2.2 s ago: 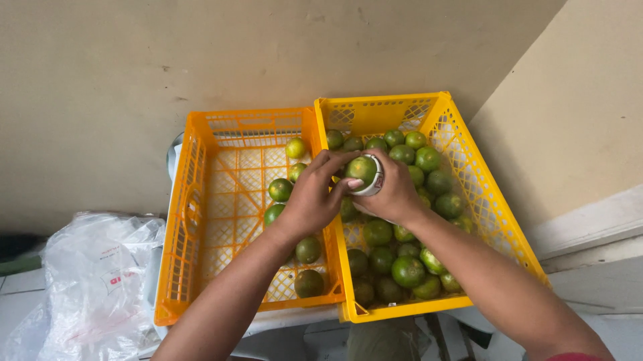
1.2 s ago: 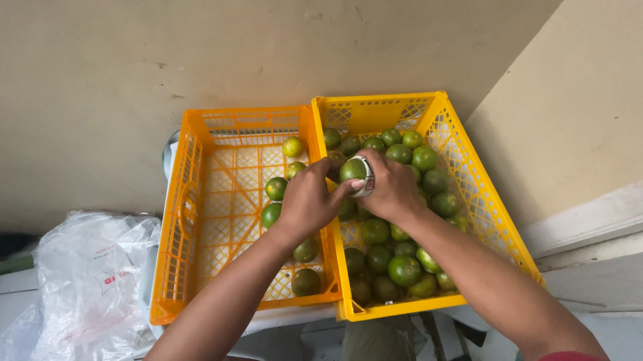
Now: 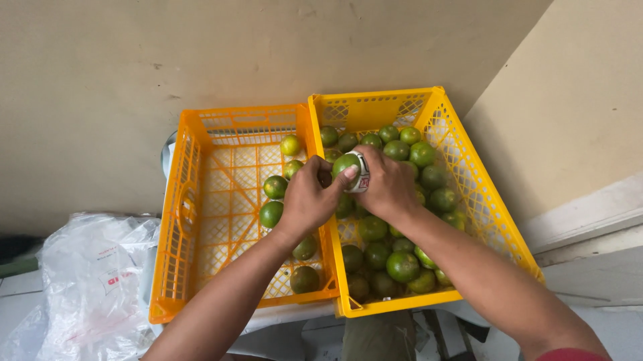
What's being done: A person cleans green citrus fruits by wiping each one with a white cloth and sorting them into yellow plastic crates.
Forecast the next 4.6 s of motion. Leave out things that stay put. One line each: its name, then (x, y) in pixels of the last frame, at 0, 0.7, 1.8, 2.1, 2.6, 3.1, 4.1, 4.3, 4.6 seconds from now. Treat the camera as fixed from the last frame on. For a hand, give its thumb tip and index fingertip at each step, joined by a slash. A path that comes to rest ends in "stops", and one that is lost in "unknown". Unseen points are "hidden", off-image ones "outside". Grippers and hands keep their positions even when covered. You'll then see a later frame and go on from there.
white printed cloth: (362, 174) (364, 175) (356, 166) (350, 174) (358, 194) (357, 192) (360, 196) (348, 187) (359, 196)
green citrus fruit: (347, 168) (349, 169) (340, 155) (331, 150) (344, 157) (342, 155) (345, 161) (337, 157) (344, 161)
left hand: (350, 170)/(332, 177) (348, 174)/(335, 170) (339, 160)/(331, 152) (331, 154)/(325, 149) (346, 170)/(330, 139) (336, 162)/(329, 138) (349, 171)/(342, 143) (321, 152)/(324, 145) (349, 174)/(342, 143)
right hand: (352, 180)/(356, 154) (346, 186)/(356, 157) (349, 182)/(360, 139) (348, 168)/(341, 129) (367, 153)/(344, 122) (362, 159)/(352, 131) (369, 157)/(348, 133) (354, 162)/(340, 135) (367, 157)/(346, 134)

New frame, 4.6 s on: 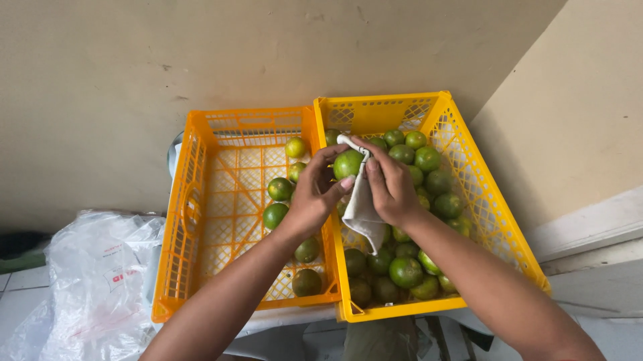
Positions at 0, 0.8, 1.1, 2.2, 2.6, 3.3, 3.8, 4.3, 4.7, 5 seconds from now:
white printed cloth: (363, 201) (364, 184) (369, 193) (359, 203) (359, 202) (375, 179) (363, 183) stops
green citrus fruit: (349, 165) (322, 151) hidden hidden (267, 157) stops
left hand: (353, 179)/(346, 147) (316, 149)/(313, 136) (293, 168)/(281, 174) (292, 191)/(277, 197) (283, 191)/(269, 173) (313, 160)/(305, 148) (341, 167)/(329, 154) (341, 172)/(334, 159) (341, 174)/(333, 164) (342, 176)/(334, 165)
right hand: (372, 162)/(351, 138) (373, 153)/(357, 145) (373, 158)/(358, 152) (356, 177)/(343, 171) (355, 178)/(343, 171) (373, 165)/(367, 143) (349, 213)/(344, 202) (349, 229)/(348, 203) (348, 230)/(345, 199) (344, 233)/(345, 200)

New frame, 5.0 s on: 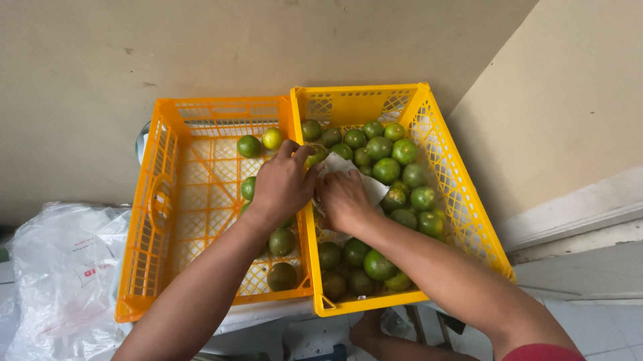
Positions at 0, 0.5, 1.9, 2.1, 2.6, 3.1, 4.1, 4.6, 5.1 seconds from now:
white printed cloth: (346, 172) (352, 174) (322, 160) (323, 161) (323, 165) (324, 172) (328, 178) (334, 189) (321, 187)
green citrus fruit: hidden (333, 154) (304, 154) (305, 155) (306, 156) (307, 156) (311, 150) (314, 152) (308, 153)
left hand: (318, 167)/(310, 156) (316, 156)/(312, 147) (304, 150)/(317, 134) (304, 150)/(317, 134) (301, 148)/(313, 143) (301, 149)/(314, 144) (315, 157)/(313, 134) (318, 160)/(319, 131) (310, 157)/(315, 137)
right hand: (323, 224)/(324, 191) (331, 162)/(352, 150) (328, 166)/(323, 133) (327, 166)/(322, 136) (322, 167)/(318, 127) (326, 170)/(326, 143) (338, 163)/(329, 125) (340, 164)/(332, 127) (327, 171)/(326, 126)

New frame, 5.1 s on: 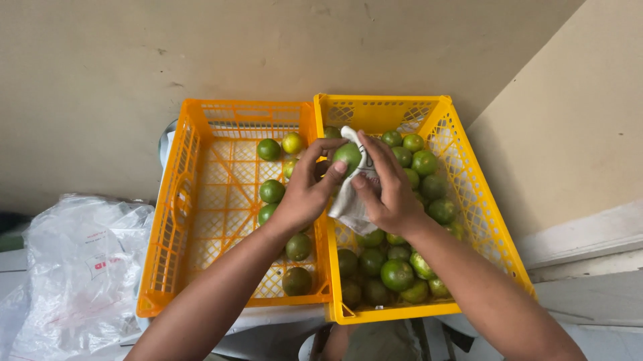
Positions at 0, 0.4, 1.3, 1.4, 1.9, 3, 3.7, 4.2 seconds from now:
white printed cloth: (351, 193) (350, 191) (363, 180) (365, 181) (358, 179) (362, 173) (362, 181) (365, 180)
green citrus fruit: (347, 158) (345, 161) (346, 156) (347, 156) (346, 161) (346, 165) (348, 179) (352, 172)
left hand: (339, 162)/(344, 142) (327, 152)/(335, 144) (350, 168)/(342, 133) (349, 170)/(344, 137) (329, 154)/(345, 139) (358, 176)/(341, 156) (346, 163)/(339, 172) (356, 178)/(338, 175)
right hand: (357, 177)/(359, 132) (346, 184)/(355, 135) (348, 178)/(358, 133) (348, 177)/(361, 130) (343, 184)/(352, 134) (355, 186)/(354, 144) (344, 194)/(351, 158) (346, 187)/(356, 156)

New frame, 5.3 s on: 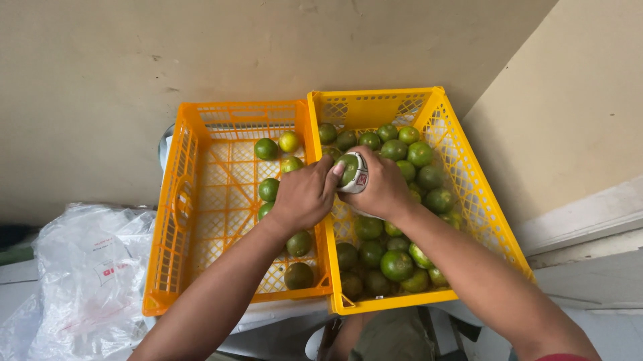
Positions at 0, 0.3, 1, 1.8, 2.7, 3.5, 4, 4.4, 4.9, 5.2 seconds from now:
white printed cloth: (358, 178) (353, 179) (363, 176) (360, 180) (354, 185) (355, 183) (361, 178) (350, 188) (358, 181) (354, 186)
green citrus fruit: (346, 169) (341, 175) (350, 169) (347, 173) (341, 181) (342, 177) (346, 172) (338, 183) (343, 175) (340, 181)
left hand: (337, 168)/(327, 177) (336, 163)/(322, 184) (342, 169)/(334, 169) (337, 169)/(329, 177) (335, 162)/(328, 191) (341, 167)/(326, 182) (341, 172)/(335, 165) (337, 162)/(325, 194) (341, 173)/(329, 183) (335, 156)/(326, 197)

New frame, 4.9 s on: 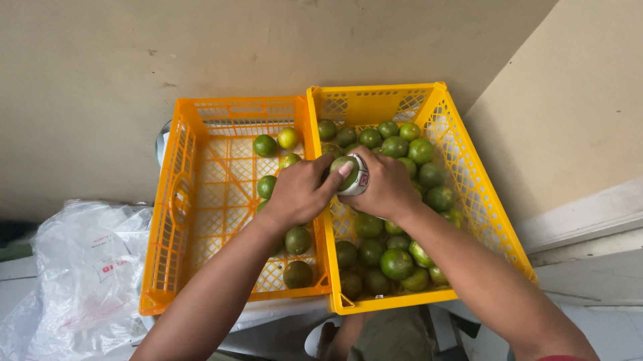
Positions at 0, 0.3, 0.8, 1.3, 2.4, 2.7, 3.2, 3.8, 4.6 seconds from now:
left hand: (342, 171)/(329, 181) (335, 153)/(326, 195) (342, 165)/(327, 189) (342, 169)/(335, 169) (332, 154)/(323, 194) (347, 175)/(333, 171) (343, 164)/(322, 197) (338, 164)/(327, 184) (341, 169)/(329, 166)

